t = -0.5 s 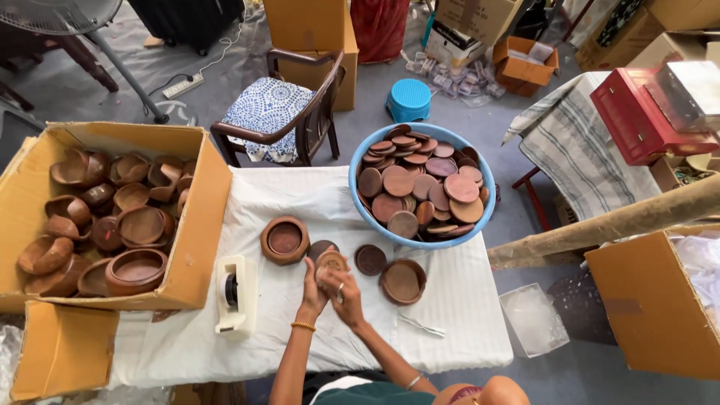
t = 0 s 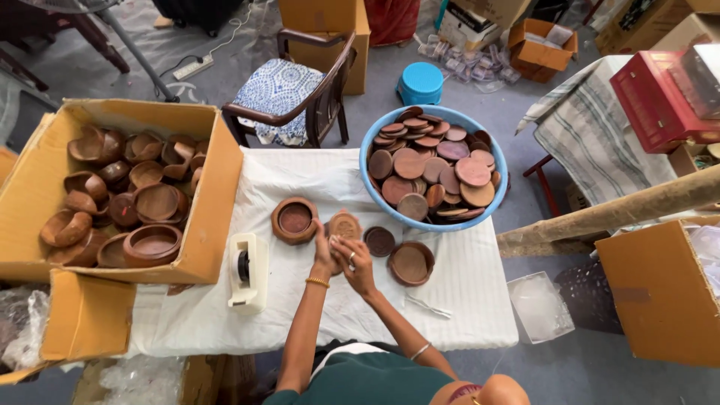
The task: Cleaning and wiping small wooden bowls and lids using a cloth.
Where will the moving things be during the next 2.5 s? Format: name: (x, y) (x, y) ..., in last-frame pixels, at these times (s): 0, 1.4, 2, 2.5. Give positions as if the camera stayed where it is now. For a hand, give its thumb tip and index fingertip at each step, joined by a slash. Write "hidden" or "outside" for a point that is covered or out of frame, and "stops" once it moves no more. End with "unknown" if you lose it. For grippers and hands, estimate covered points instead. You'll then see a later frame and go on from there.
round wooden lid: (343, 231) (308, 253) (308, 255) (309, 234)
left hand: (312, 219)/(352, 219) (300, 231)/(335, 232) (296, 235)/(326, 230) (292, 220)/(321, 209)
right hand: (337, 255)/(333, 242) (302, 250)/(299, 238) (310, 251)/(304, 240) (311, 253)/(308, 237)

